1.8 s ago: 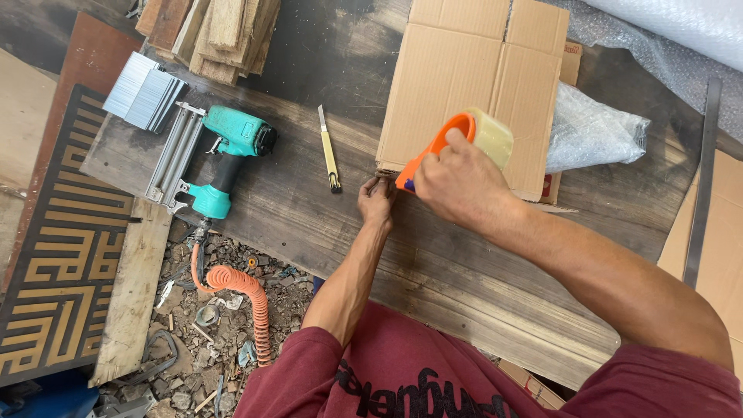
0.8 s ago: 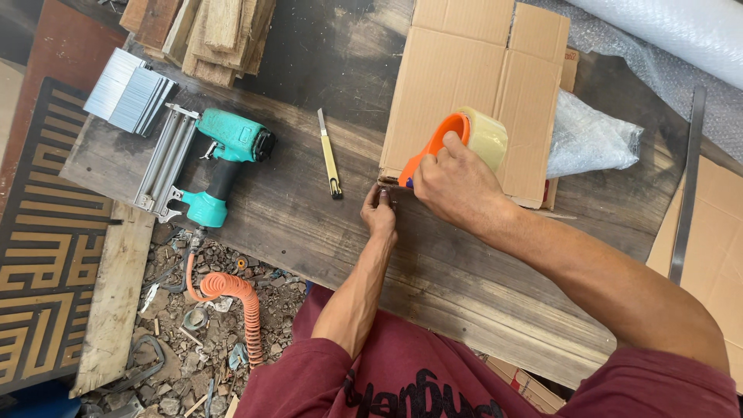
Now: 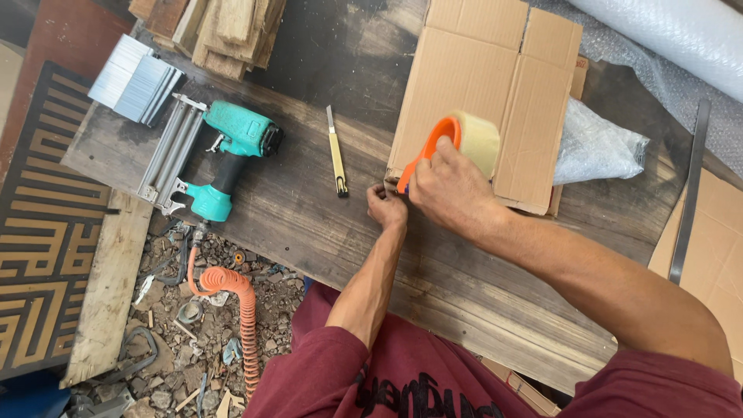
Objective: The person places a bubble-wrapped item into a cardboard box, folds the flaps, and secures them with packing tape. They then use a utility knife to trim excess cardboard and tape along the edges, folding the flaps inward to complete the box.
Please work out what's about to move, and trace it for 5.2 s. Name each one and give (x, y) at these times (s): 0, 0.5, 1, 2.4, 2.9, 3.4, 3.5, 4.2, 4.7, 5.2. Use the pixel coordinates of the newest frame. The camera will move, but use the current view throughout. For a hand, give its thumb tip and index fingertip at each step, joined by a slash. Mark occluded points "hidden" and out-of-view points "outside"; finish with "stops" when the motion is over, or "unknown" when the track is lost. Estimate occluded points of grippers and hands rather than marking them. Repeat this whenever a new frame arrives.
orange and blue tape dispenser: (459, 142) (459, 130) (466, 111) (428, 102) (466, 114) (440, 100) (437, 101) (432, 103) (447, 77) (460, 8)
left hand: (386, 191)/(383, 186) (392, 189)/(388, 185) (407, 173)/(391, 152) (440, 107)/(424, 102) (466, 134)/(459, 120) (442, 100)/(434, 93) (440, 102)/(430, 93) (432, 167)/(399, 110) (431, 172)/(405, 110) (431, 172)/(412, 118)
right hand: (428, 181)/(431, 180) (429, 170)/(432, 165) (445, 142)/(447, 134) (440, 152)/(447, 130) (449, 149)/(448, 132) (431, 158)/(449, 128) (432, 149)/(448, 127) (438, 128)/(439, 102) (440, 54)/(445, 58) outside

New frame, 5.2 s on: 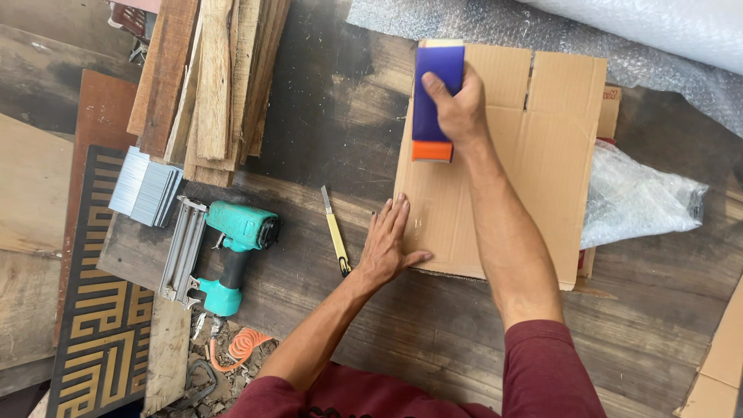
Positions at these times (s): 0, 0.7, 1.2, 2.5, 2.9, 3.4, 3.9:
orange and blue tape dispenser: (437, 99) (438, 72) (442, 90) (522, 103) (561, 201) (622, 266) (640, 301)
left hand: (432, 257)/(406, 201) (431, 256)/(415, 207) (467, 216)/(435, 161) (474, 225)/(437, 144) (485, 211)/(446, 152) (512, 293)/(531, 239) (535, 288)/(561, 263)
right hand: (425, 76)/(432, 63) (425, 55)/(435, 43) (421, 120)/(454, 90) (490, 129)/(519, 102) (544, 203)/(562, 180) (598, 275)/(615, 247) (610, 315)/(632, 296)

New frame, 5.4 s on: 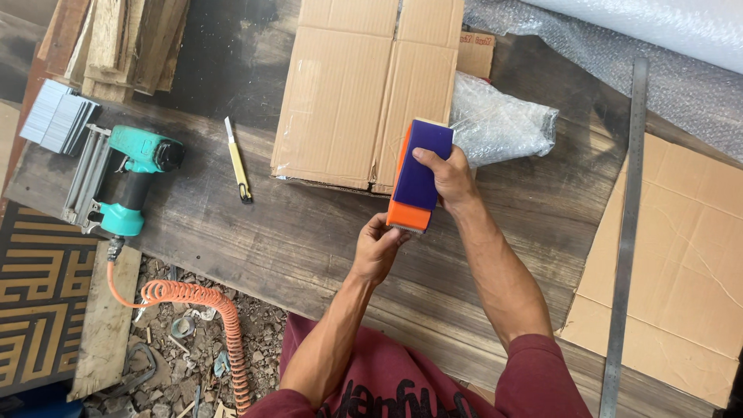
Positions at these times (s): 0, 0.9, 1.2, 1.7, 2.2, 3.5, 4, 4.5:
orange and blue tape dispenser: (419, 174) (397, 165) (418, 134) (369, 137) (372, 126) (384, 111) (386, 105) (389, 105)
left hand: (399, 231)/(397, 218) (375, 217)/(379, 215) (370, 250)/(373, 249) (366, 225)/(365, 225) (369, 196)/(365, 204) (367, 192)/(356, 189) (367, 185)/(364, 173) (399, 210)/(385, 173)
right hand: (410, 152)/(416, 145) (391, 138)/(396, 141) (414, 106)/(421, 110) (353, 159)/(373, 138) (359, 153)/(381, 123) (367, 117)/(383, 106) (365, 107)/(385, 98) (369, 106)/(389, 96)

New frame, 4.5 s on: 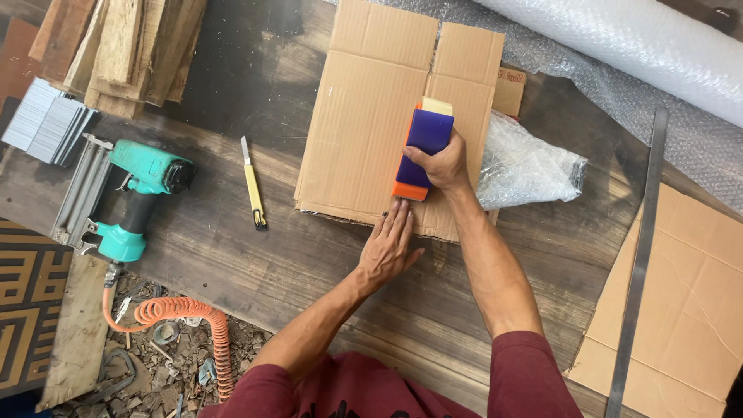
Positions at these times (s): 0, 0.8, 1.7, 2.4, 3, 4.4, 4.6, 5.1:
orange and blue tape dispenser: (424, 146) (442, 82) (418, 71) (433, 69) (509, 94) (526, 281) (522, 275) (524, 283)
left hand: (424, 251)/(412, 213) (427, 264)/(412, 213) (422, 199)/(417, 173) (432, 204)/(421, 146) (450, 184)/(432, 123) (464, 248)/(453, 196) (464, 244)/(451, 195) (408, 214)/(411, 189)
right hand: (403, 146)/(424, 137) (419, 71)/(440, 62) (389, 105)/(417, 85) (431, 88)/(434, 98) (464, 123)/(500, 106) (505, 277)/(525, 270) (495, 277)/(515, 266) (472, 264)/(494, 244)

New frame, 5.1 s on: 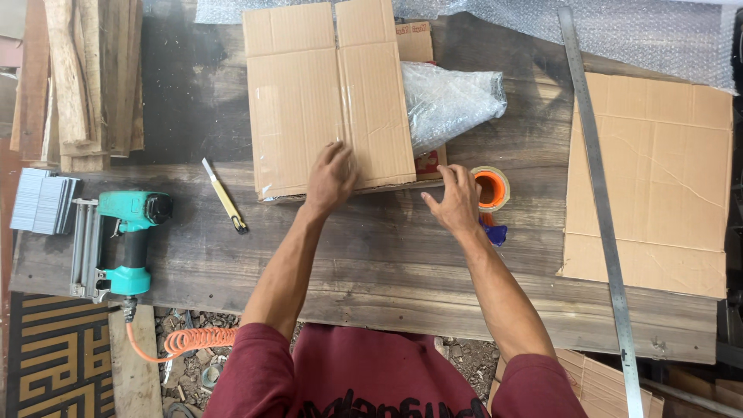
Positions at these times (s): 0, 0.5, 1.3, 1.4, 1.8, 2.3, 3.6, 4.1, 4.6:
orange and blue tape dispenser: (489, 197) (489, 197) (489, 197) (489, 197) (485, 199) (479, 198) (431, 157) (429, 141) (448, 97)
left hand: (358, 170)/(353, 147) (303, 172)/(272, 147) (299, 132)/(269, 100) (299, 127)/(271, 99) (350, 166)/(342, 137) (430, 220)/(423, 210) (416, 200)/(413, 209) (408, 191)/(410, 199) (411, 233)/(410, 241)
right hand: (426, 193)/(439, 169) (412, 194)/(420, 167) (364, 200)/(408, 177) (374, 198)/(414, 172) (458, 212)/(490, 186) (466, 191)/(478, 192) (432, 125)/(435, 137) (425, 109)/(429, 120) (442, 63)/(448, 76)

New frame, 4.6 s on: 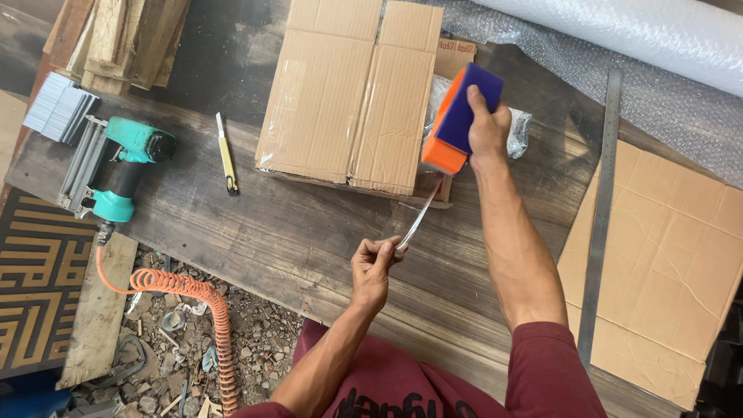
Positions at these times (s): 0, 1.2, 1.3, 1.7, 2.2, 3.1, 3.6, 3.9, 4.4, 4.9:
orange and blue tape dispenser: (462, 118) (406, 104) (404, 102) (405, 98) (408, 98) (415, 46) (414, 14) (407, 13) (399, 43) (399, 64)
left hand: (388, 242)/(385, 250) (393, 199)/(391, 207) (394, 201)/(392, 211) (400, 187)/(400, 178) (406, 192)/(402, 181) (428, 214)/(412, 167) (427, 213)/(410, 169) (428, 193)/(413, 159) (414, 144)/(410, 127) (419, 142)/(409, 136)
right hand: (465, 83)/(468, 98) (393, 110)/(407, 107) (390, 105)/(406, 103) (390, 95)/(409, 97) (396, 95)/(415, 97) (404, 38)/(420, 42) (405, 12)/(416, 4) (387, 48)/(410, 29) (383, 95)/(395, 77) (392, 90)/(391, 85)

